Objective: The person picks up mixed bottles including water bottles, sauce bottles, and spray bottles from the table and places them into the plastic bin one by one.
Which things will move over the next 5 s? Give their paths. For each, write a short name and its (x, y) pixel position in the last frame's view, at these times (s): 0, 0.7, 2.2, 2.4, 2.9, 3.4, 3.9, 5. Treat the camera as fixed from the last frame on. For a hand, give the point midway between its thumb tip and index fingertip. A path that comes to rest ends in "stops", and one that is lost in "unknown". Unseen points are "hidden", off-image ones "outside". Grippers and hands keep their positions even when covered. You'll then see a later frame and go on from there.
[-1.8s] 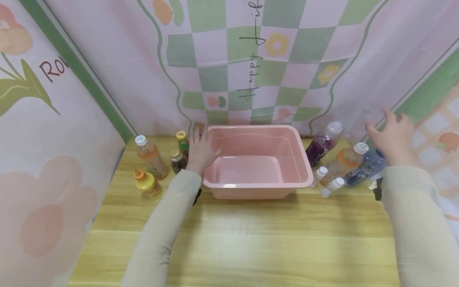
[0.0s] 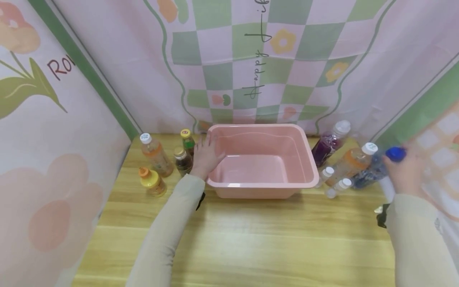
blue-capped drink bottle: (374, 170) (373, 169) hidden (397, 104) (356, 98) (313, 106) (283, 117) (240, 141)

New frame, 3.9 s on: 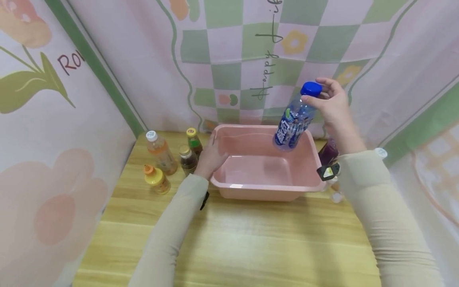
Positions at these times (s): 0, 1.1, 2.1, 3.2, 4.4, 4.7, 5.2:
blue-capped drink bottle: (296, 120) (248, 143) (240, 146) (232, 149) stops
right hand: (317, 88) (264, 119) (250, 125) (242, 129) (245, 129) (252, 124) (269, 120)

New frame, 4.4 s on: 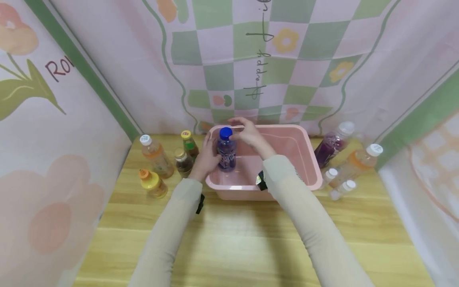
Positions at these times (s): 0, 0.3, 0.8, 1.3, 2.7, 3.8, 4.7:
right hand: (240, 129) (246, 124) (263, 120) (295, 118) (360, 118) (358, 126) (353, 127)

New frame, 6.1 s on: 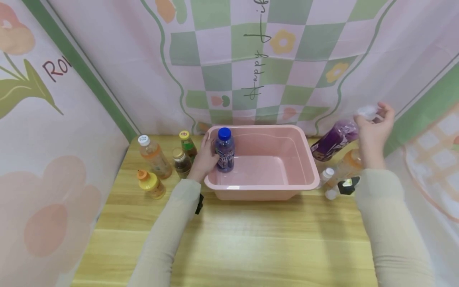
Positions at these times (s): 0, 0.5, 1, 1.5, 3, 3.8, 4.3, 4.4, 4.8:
purple drink bottle: (340, 136) (345, 132) (351, 125) (337, 124) (278, 135) (260, 148) (253, 150) (252, 150) (248, 151)
right hand: (375, 109) (386, 102) (397, 90) (376, 85) (299, 104) (275, 124) (266, 128) (265, 128) (260, 129)

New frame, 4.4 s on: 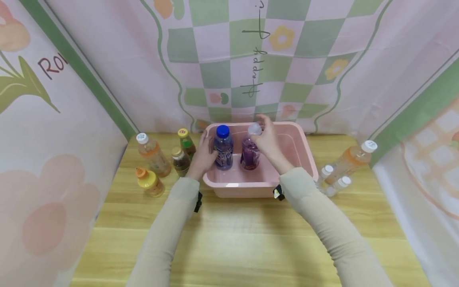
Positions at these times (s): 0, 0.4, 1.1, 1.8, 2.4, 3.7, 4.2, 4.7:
right hand: (264, 126) (259, 127) (255, 127) (255, 127) (255, 127) (279, 112) (301, 101) (324, 100)

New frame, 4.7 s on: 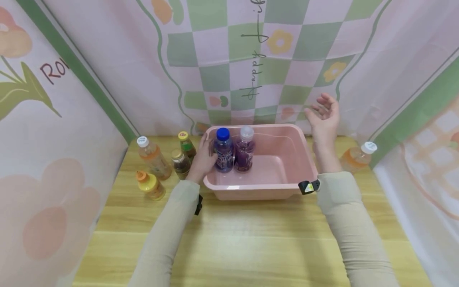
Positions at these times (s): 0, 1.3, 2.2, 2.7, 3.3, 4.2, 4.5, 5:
orange drink bottle with white cap: (355, 159) (355, 159) (350, 163) (350, 162) (351, 163) (357, 151) (361, 144) (361, 134)
right hand: (323, 102) (385, 127) (381, 142) (379, 145) (383, 144) (397, 125) (404, 115) (405, 105)

